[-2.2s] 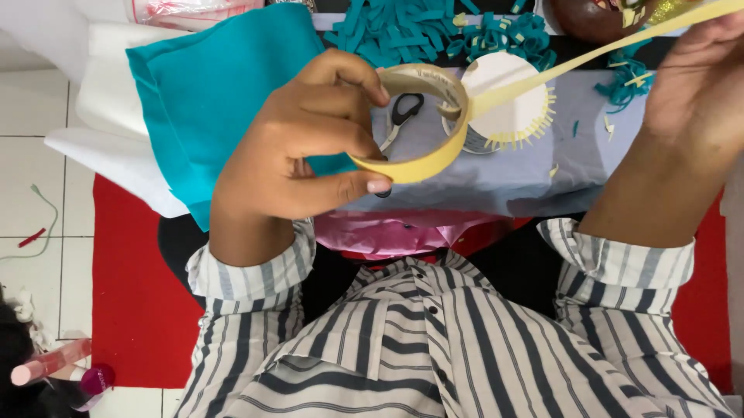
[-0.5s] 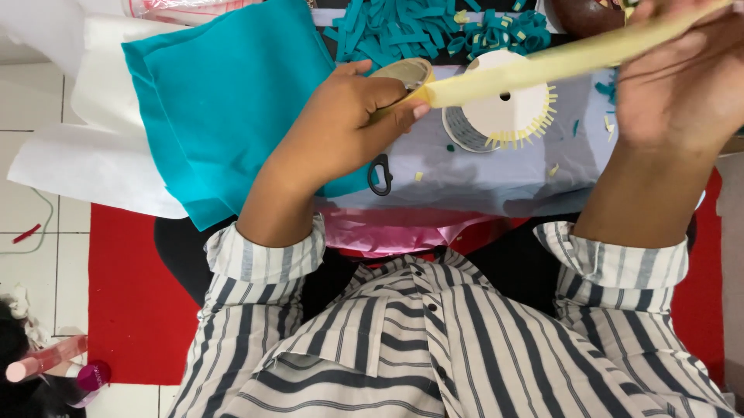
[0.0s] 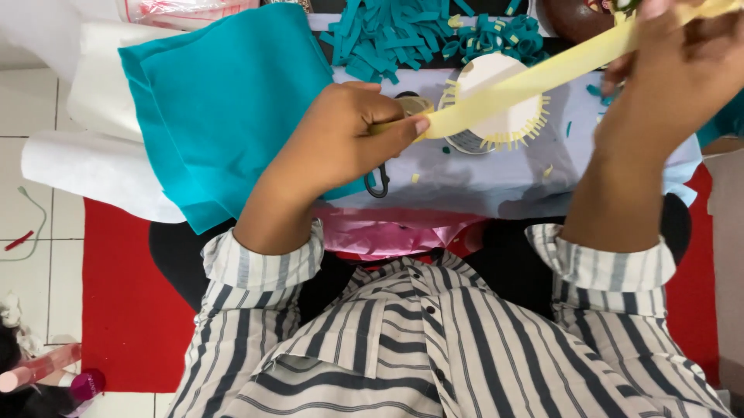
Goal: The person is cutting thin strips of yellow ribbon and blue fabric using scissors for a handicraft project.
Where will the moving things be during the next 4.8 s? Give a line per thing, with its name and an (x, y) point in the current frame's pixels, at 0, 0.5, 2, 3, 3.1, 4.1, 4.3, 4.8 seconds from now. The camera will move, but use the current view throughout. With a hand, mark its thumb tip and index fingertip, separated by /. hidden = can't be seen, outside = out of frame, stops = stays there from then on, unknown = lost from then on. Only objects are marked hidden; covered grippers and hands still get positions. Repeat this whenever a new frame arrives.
yellow tape roll: (405, 118) (409, 111) (397, 105) (451, 131) (451, 130) (382, 174) (364, 171) (345, 143)
long crumpled yellow tape strip: (570, 64) (471, 134) (488, 86) (545, 99) (544, 96) (447, 88) (436, 108) (403, 55)
left hand: (421, 122)/(379, 151) (430, 127)/(406, 144) (416, 123)/(370, 153) (457, 146)/(419, 158) (459, 154)/(435, 141) (393, 140)/(425, 105) (377, 140)/(415, 111) (348, 107)/(378, 61)
right hand: (663, 6)/(695, 6) (442, 170)/(487, 114) (437, 144)/(499, 105) (560, 91)/(541, 69) (554, 90)/(534, 68) (444, 94)/(428, 80) (442, 122)/(423, 84) (398, 177)/(409, 103)

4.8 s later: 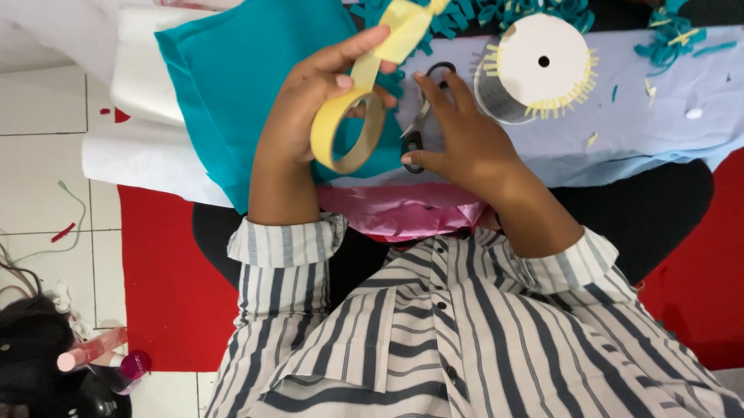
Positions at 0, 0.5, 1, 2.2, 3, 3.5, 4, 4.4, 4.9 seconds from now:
yellow tape roll: (348, 130) (362, 133) (356, 137) (360, 163) (388, 196) (370, 183) (368, 177) (371, 172) (390, 162)
black-handled scissors: (421, 120) (421, 117) (437, 142) (447, 143) (598, 117) (684, 42) (740, 46) outside outside
long crumpled yellow tape strip: (407, 26) (407, 36) (394, 49) (427, 104) (578, 114) (718, 18) (732, 32) (717, 45) (717, 45)
left hand: (348, 91)/(380, 35) (362, 93)/(390, 44) (362, 98)/(377, 33) (378, 133)/(420, 86) (423, 165)/(482, 95) (430, 157)/(480, 141) (430, 140)/(475, 120) (429, 125)/(468, 104) (416, 119)/(452, 89)
right hand: (410, 161)/(420, 79) (423, 166)/(421, 89) (448, 166)/(444, 121) (468, 157)/(441, 130) (560, 123)/(619, 72) (666, 58)/(702, 21) (707, 53)/outside outside (722, 74)/(733, 41)

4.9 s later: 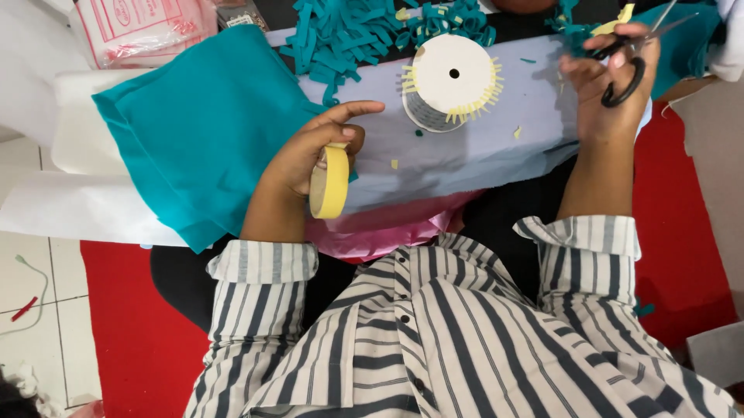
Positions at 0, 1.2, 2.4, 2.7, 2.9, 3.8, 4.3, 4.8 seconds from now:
yellow tape roll: (329, 181) (319, 170) (325, 183) (327, 184) (325, 185) (355, 192) (360, 178) (374, 169)
black-handled scissors: (634, 49) (390, 155) (599, 21) (609, 22) (621, 18) (405, 187) (416, 183) (413, 189)
left hand: (346, 137)/(377, 104) (337, 123)/(352, 82) (348, 133)/(369, 99) (347, 136)/(368, 100) (345, 137)/(365, 100) (353, 144)/(355, 124) (343, 151)/(358, 146) (362, 145)/(358, 134)
right hand: (615, 60)/(619, 29) (395, 170)/(376, 148) (591, 43)/(611, 6) (591, 46)/(618, 5) (596, 36)/outside (372, 209)/(383, 174) (381, 194)/(398, 168) (376, 195)/(391, 178)

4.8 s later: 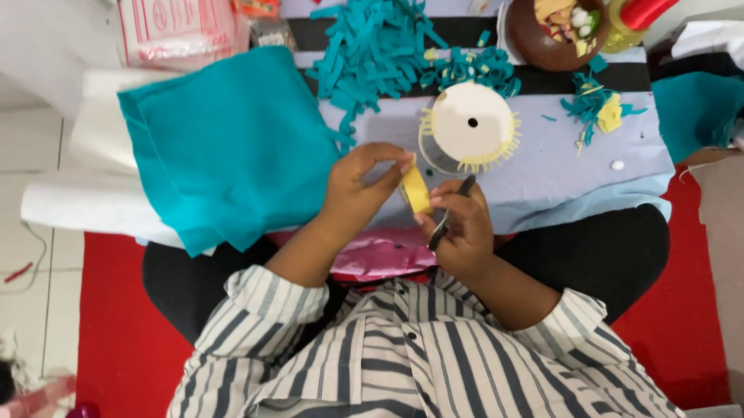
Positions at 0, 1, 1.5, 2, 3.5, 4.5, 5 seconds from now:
yellow tape roll: (415, 190) (413, 184) (382, 214) (414, 180) (398, 193) (405, 175) (406, 176)
black-handled scissors: (449, 214) (446, 204) (456, 195) (457, 210) (423, 214) (436, 215) (453, 199)
left hand: (408, 167)/(407, 157) (405, 153)/(399, 138) (376, 157)/(380, 126) (396, 151)/(401, 138) (399, 168)/(400, 166) (419, 219)/(425, 210) (423, 219)/(430, 215)
right hand: (412, 214)/(430, 200) (407, 213)/(436, 177) (434, 222)/(436, 175) (421, 215)/(447, 194) (396, 221)/(424, 189) (406, 226)/(437, 193) (417, 215)/(447, 186)

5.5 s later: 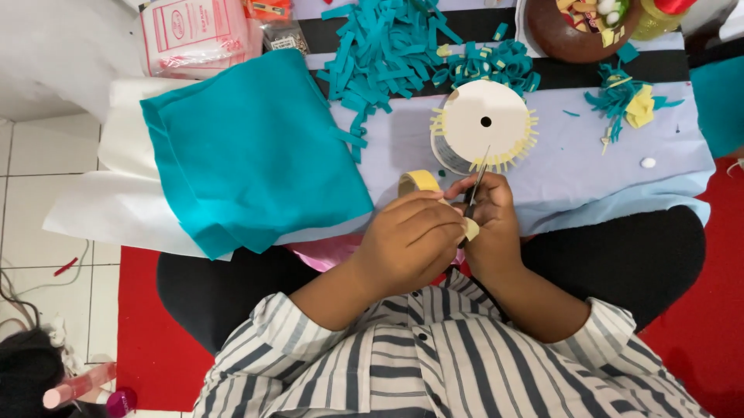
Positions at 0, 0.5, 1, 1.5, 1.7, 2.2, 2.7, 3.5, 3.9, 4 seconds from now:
yellow tape roll: (418, 188) (421, 199) (418, 192) (415, 193) (410, 194) (382, 218) (384, 224) (386, 225) (384, 219) (386, 218)
black-handled scissors: (474, 195) (458, 216) (452, 217) (442, 212) (444, 207) (443, 189) (448, 192) stops
left hand: (466, 231)/(465, 229) (414, 181)/(419, 178) (400, 160)/(393, 149) (397, 151)/(396, 146) (390, 144)/(390, 140) (403, 170)/(404, 163) (410, 175)/(412, 172) (408, 172)/(411, 173) (407, 174)/(400, 165) (408, 176)/(398, 163)
right hand: (447, 209)/(471, 183) (425, 228)/(451, 192) (424, 231)/(445, 202) (418, 225)/(438, 197) (415, 222)/(439, 190) (433, 216)/(440, 188) (440, 219)/(446, 193) (443, 215)/(446, 197) (446, 209)/(445, 181) (452, 208)/(443, 182)

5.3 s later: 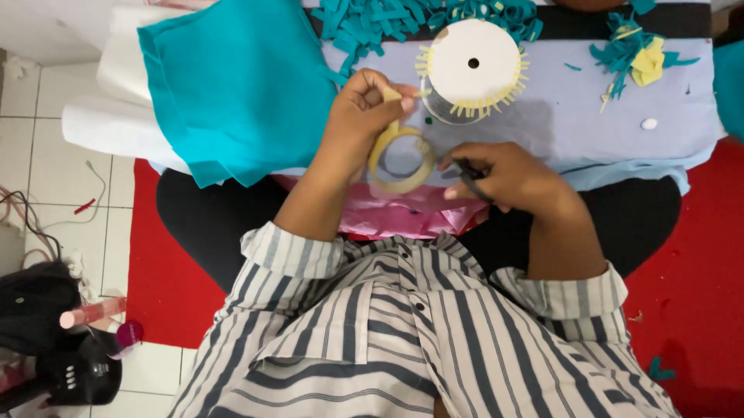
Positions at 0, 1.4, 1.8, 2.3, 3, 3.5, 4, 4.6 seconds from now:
yellow tape roll: (401, 160) (407, 162) (406, 161) (392, 164) (379, 184) (386, 177) (386, 182) (386, 188)
black-handled scissors: (463, 170) (454, 128) (450, 129) (451, 128) (442, 157) (440, 165) stops
left hand: (406, 105)/(388, 98) (399, 101)/(385, 93) (398, 101)/(383, 92) (378, 100)/(374, 96) (401, 143)/(403, 124) (401, 139)/(381, 68) (404, 146)/(392, 78) (407, 153)/(400, 84)
right hand: (450, 192)/(442, 164) (426, 149)/(445, 157) (422, 146)/(450, 155) (421, 137)/(439, 149) (427, 186)/(431, 155) (425, 200)/(439, 165) (421, 197)/(437, 169) (422, 193)/(434, 168)

